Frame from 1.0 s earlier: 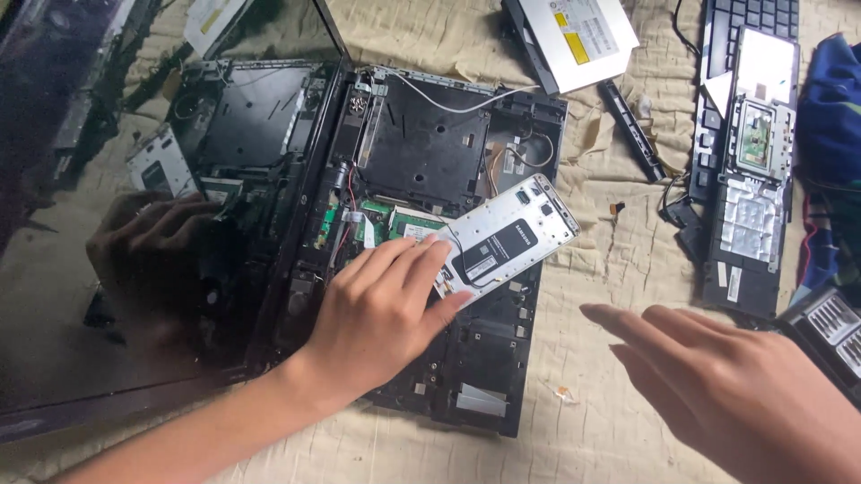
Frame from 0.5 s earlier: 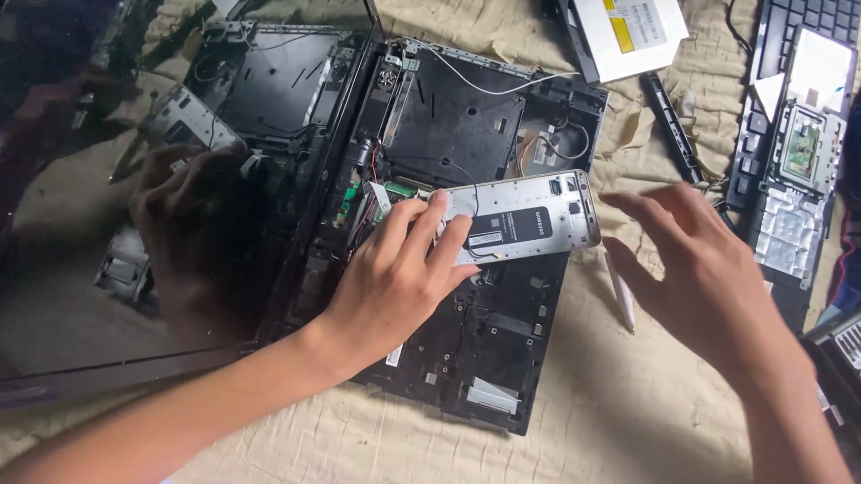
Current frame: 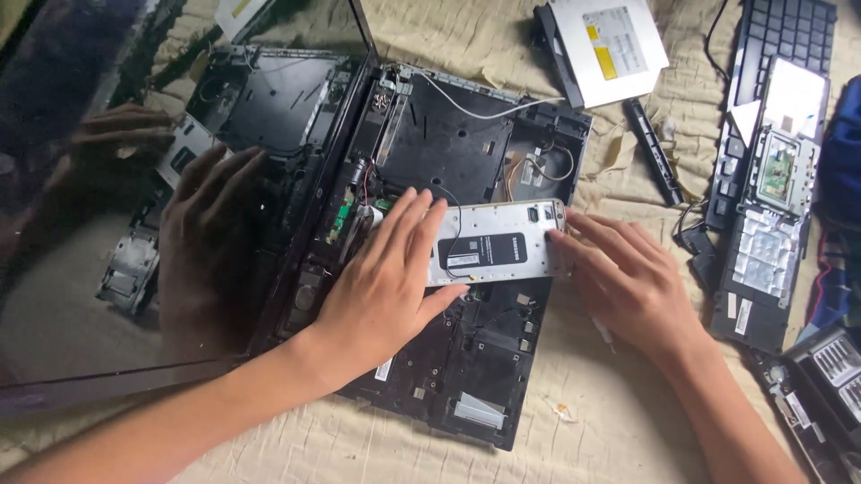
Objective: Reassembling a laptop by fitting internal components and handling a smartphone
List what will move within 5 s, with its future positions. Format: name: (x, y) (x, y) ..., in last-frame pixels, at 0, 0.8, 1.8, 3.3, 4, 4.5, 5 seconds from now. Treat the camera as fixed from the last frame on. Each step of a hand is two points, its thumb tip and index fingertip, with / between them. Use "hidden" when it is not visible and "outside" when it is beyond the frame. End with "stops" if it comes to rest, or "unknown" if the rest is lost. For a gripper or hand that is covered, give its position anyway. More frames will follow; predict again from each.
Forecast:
pink Samsung smartphone body: (482, 243) (501, 260) (496, 256) (482, 349) (464, 345) (460, 331) (456, 330)
pink Samsung phone back cover: hidden hidden (493, 260) (485, 352) (467, 348) (462, 333) (458, 332)
left hand: (464, 288)/(444, 205) (463, 293)/(443, 235) (440, 261)/(420, 209) (458, 405)/(475, 303) (485, 395)/(481, 283) (485, 382)/(479, 274) (482, 382)/(476, 273)
right hand: (572, 262)/(554, 235) (570, 274)/(599, 240) (563, 278)/(565, 272) (565, 393)/(569, 355) (552, 427)/(535, 428) unknown

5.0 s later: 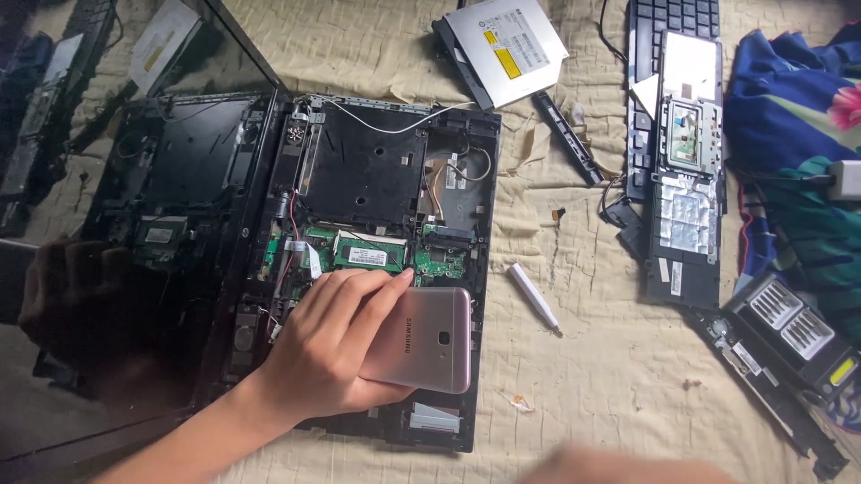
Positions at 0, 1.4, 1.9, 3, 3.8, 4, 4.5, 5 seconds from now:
pink Samsung smartphone body: (396, 336) (393, 324) (394, 321) (402, 320) (411, 282) (412, 281) (419, 279) (443, 256)
pink Samsung phone back cover: (398, 337) (399, 327) (400, 331) (407, 334) (412, 327) (413, 328) (416, 326) (422, 358)
left hand: (431, 383)/(406, 278) (447, 370)/(401, 277) (449, 368)/(399, 282) (441, 355)/(409, 280) (412, 325)/(411, 283) (416, 327)/(412, 282) (432, 330)/(409, 285) (418, 350)/(426, 310)

